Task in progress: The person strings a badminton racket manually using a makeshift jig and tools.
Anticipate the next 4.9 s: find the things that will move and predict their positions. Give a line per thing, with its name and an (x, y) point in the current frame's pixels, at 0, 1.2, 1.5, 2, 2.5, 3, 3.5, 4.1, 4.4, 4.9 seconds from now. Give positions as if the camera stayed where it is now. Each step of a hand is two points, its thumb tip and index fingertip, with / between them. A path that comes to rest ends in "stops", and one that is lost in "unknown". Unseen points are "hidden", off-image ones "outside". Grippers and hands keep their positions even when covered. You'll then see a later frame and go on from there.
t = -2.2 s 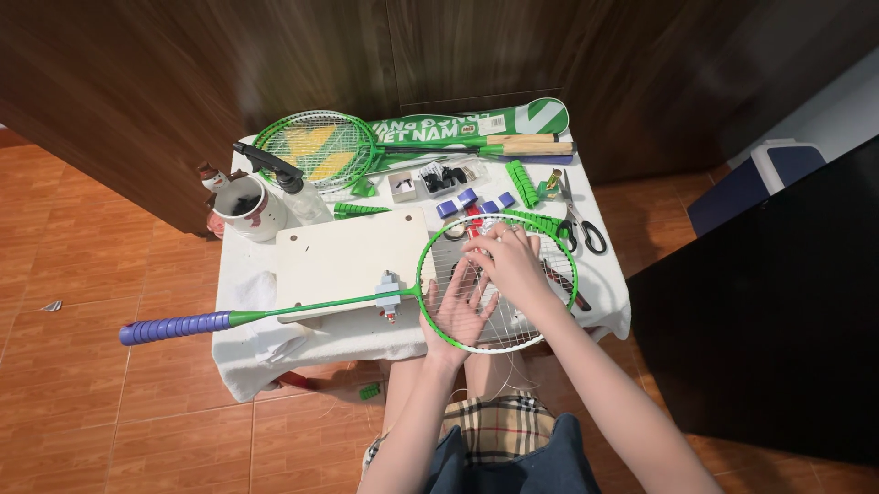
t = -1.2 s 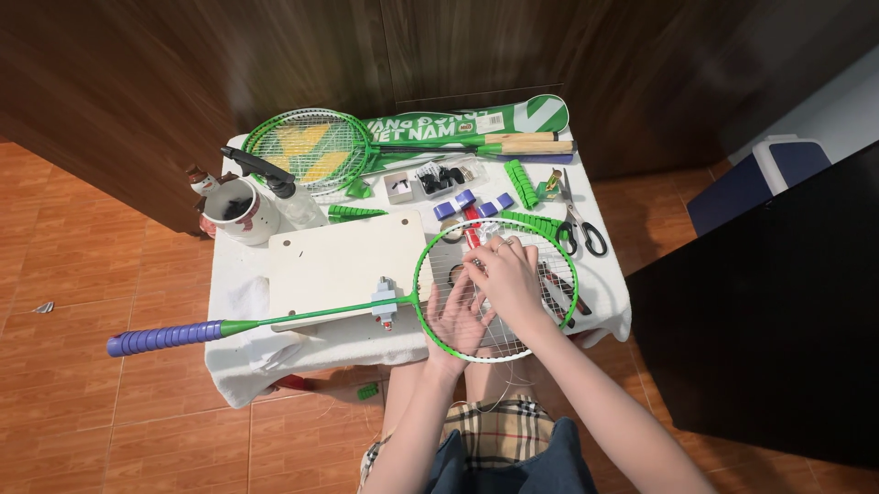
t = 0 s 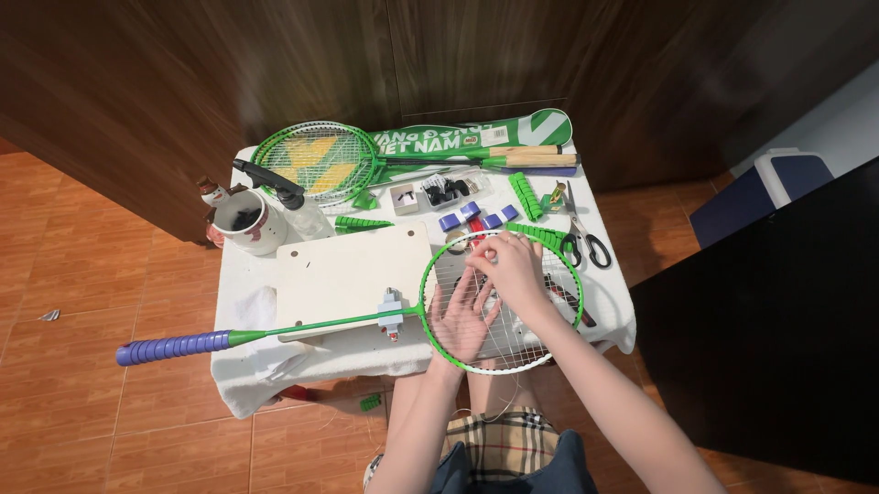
thin white racket string: (474, 259) (475, 244) (491, 216) (485, 227) (487, 244) (483, 247) stops
left hand: (436, 288)/(472, 268) (435, 269)/(473, 250) (438, 269)/(477, 251) (442, 267)/(481, 251) (445, 266)/(481, 247) (447, 258)/(481, 240) (447, 257)/(480, 240) (445, 256)/(480, 239) (445, 256)/(481, 240) (444, 260)/(480, 249)
right hand: (469, 260)/(476, 258) (472, 243)/(475, 240) (492, 187)/(494, 189) (499, 220)/(490, 214) (496, 251)/(496, 244) (484, 250)/(492, 250) (485, 249)/(489, 248) (482, 249)/(483, 248) (481, 250)/(483, 251) (472, 238)/(480, 207)

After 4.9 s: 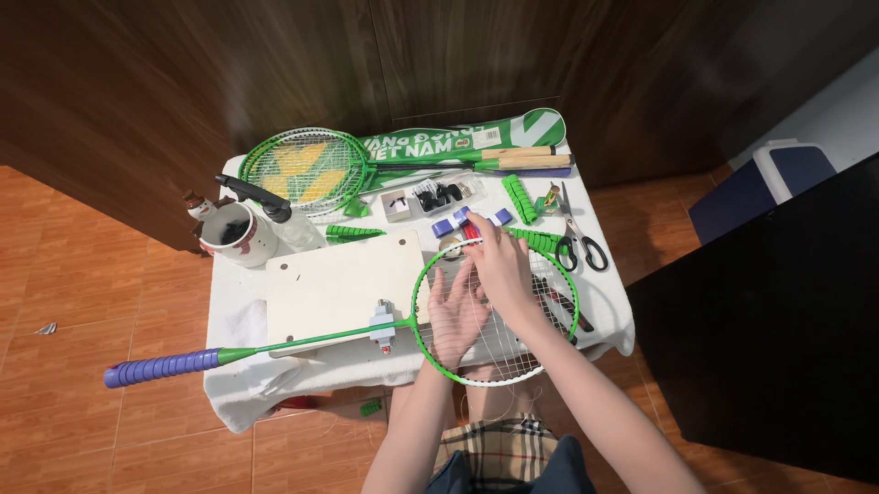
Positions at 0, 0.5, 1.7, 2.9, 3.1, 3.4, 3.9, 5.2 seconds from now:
thin white racket string: (472, 252) (472, 236) (622, 66) (527, 142) (527, 134) (491, 231) (472, 229) (447, 248)
left hand: (437, 271)/(474, 258) (436, 269)/(474, 250) (394, 376)/(421, 388) (420, 286)/(419, 262) (428, 271)/(430, 254) (478, 216)/(485, 226) (459, 217)/(457, 229) (425, 229)/(434, 238)
right hand: (465, 249)/(472, 217) (472, 233)/(478, 233) (630, 14)/(636, 5) (510, 154)/(522, 142) (500, 159)/(505, 132) (500, 238)/(501, 230) (504, 245)/(495, 238) (520, 332)/(499, 334)

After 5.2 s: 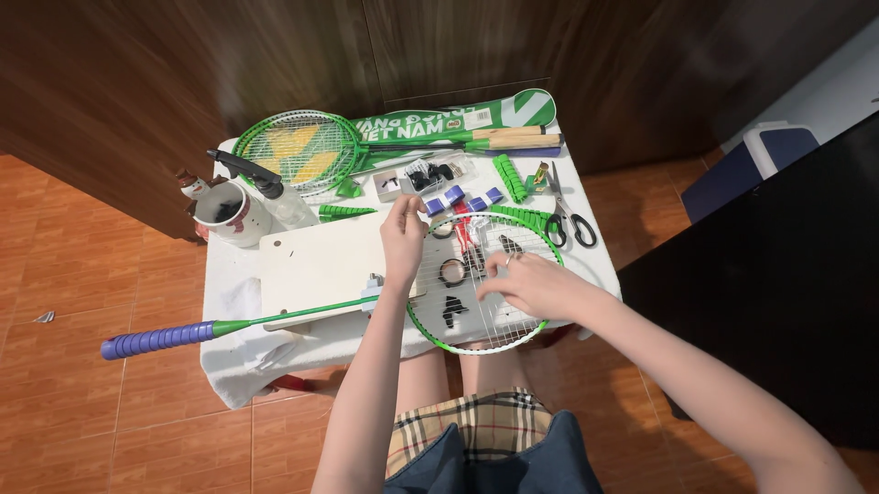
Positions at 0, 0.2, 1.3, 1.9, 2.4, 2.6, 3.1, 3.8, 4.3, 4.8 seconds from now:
thin white racket string: (437, 220) (437, 219) (437, 217) (453, 215) (455, 210) stops
left hand: (415, 200)/(424, 210) (415, 200)/(425, 210) (419, 201)/(428, 209) (417, 199)/(427, 209) (393, 245)/(397, 224) (380, 332)/(408, 341) (437, 342)/(462, 347) (426, 242)/(456, 224) stops
right hand: (507, 298)/(487, 300) (502, 287)/(484, 288) (501, 243)/(479, 247) (496, 215)/(488, 208) (459, 206)/(455, 207) (462, 204)/(456, 208) (456, 203)/(451, 207) (450, 209)/(449, 208) (451, 203)/(451, 202) (457, 200)/(439, 194)

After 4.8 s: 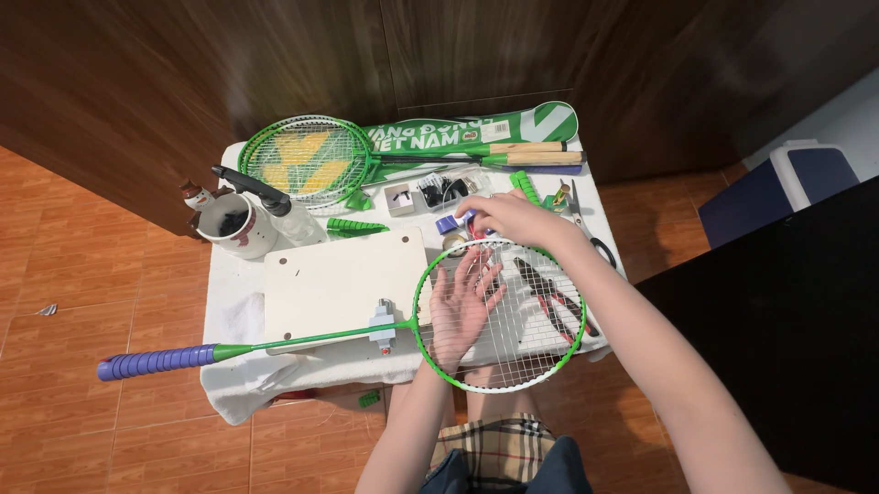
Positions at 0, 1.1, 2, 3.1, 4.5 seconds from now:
thin white racket string: (468, 233) (464, 243) (466, 251) (478, 240) (459, 275)
left hand: (439, 265)/(475, 249) (439, 275)/(470, 254) (435, 274)/(470, 255) (436, 269)/(476, 250) (423, 298)/(463, 275)
right hand: (477, 226)/(458, 219) (471, 252)/(446, 224) (480, 258)/(474, 253) (490, 239)/(483, 235) (462, 286)/(463, 278)

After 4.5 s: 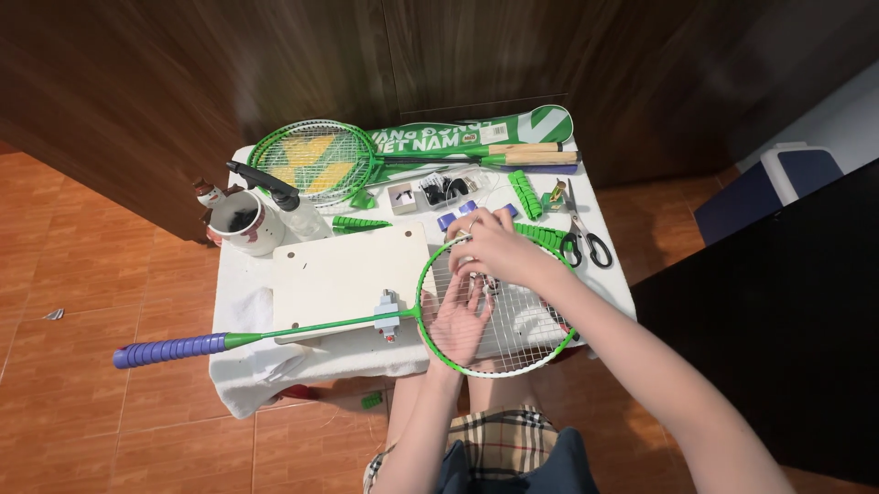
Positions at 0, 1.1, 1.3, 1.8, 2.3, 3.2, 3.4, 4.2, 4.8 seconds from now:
thin white racket string: (459, 268) (471, 263) (469, 269) (470, 267) (469, 267) (459, 273) (461, 274) (458, 280) (453, 286)
left hand: (423, 291)/(463, 269) (421, 289)/(470, 268) (422, 287)/(470, 268) (425, 284)/(470, 265) (426, 288)/(471, 267) (422, 299)/(455, 272) (420, 303)/(456, 276) (417, 305)/(461, 284) (410, 312)/(455, 292)
right hand: (462, 278)/(463, 269) (476, 268)/(472, 266) (473, 272)/(471, 270) (472, 273)/(471, 269) (471, 271)/(473, 270) (475, 275)/(474, 271) (475, 274)/(476, 269) (459, 293)/(464, 278) (456, 297)/(456, 282)

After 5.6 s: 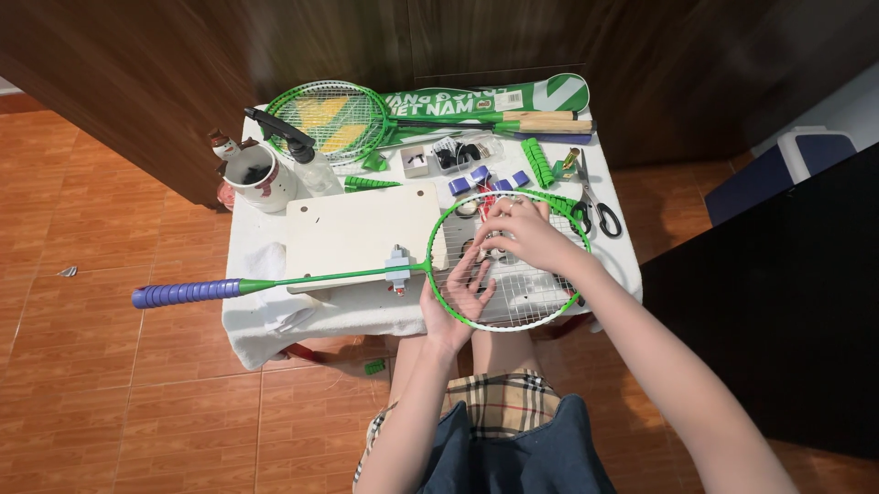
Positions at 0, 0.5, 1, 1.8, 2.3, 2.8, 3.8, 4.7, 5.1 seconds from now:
thin white racket string: (475, 247) (475, 250) (468, 255) (472, 265) (475, 262) (470, 263) (477, 272) (473, 272) (471, 283)
left hand: (429, 266)/(473, 250) (429, 269)/(473, 254) (425, 275)/(465, 255) (431, 279)/(473, 267) (432, 278)/(475, 263) (426, 282)/(465, 264) (431, 284)/(479, 274) (429, 287)/(476, 277) (427, 291)/(471, 286)
right hand: (483, 248)/(480, 247) (479, 256)/(480, 251) (470, 261)/(482, 252) (481, 266)/(477, 264) (482, 263)/(479, 260) (478, 267)/(485, 262) (478, 279)/(486, 272) (475, 280)/(478, 267) (479, 287)/(479, 281)

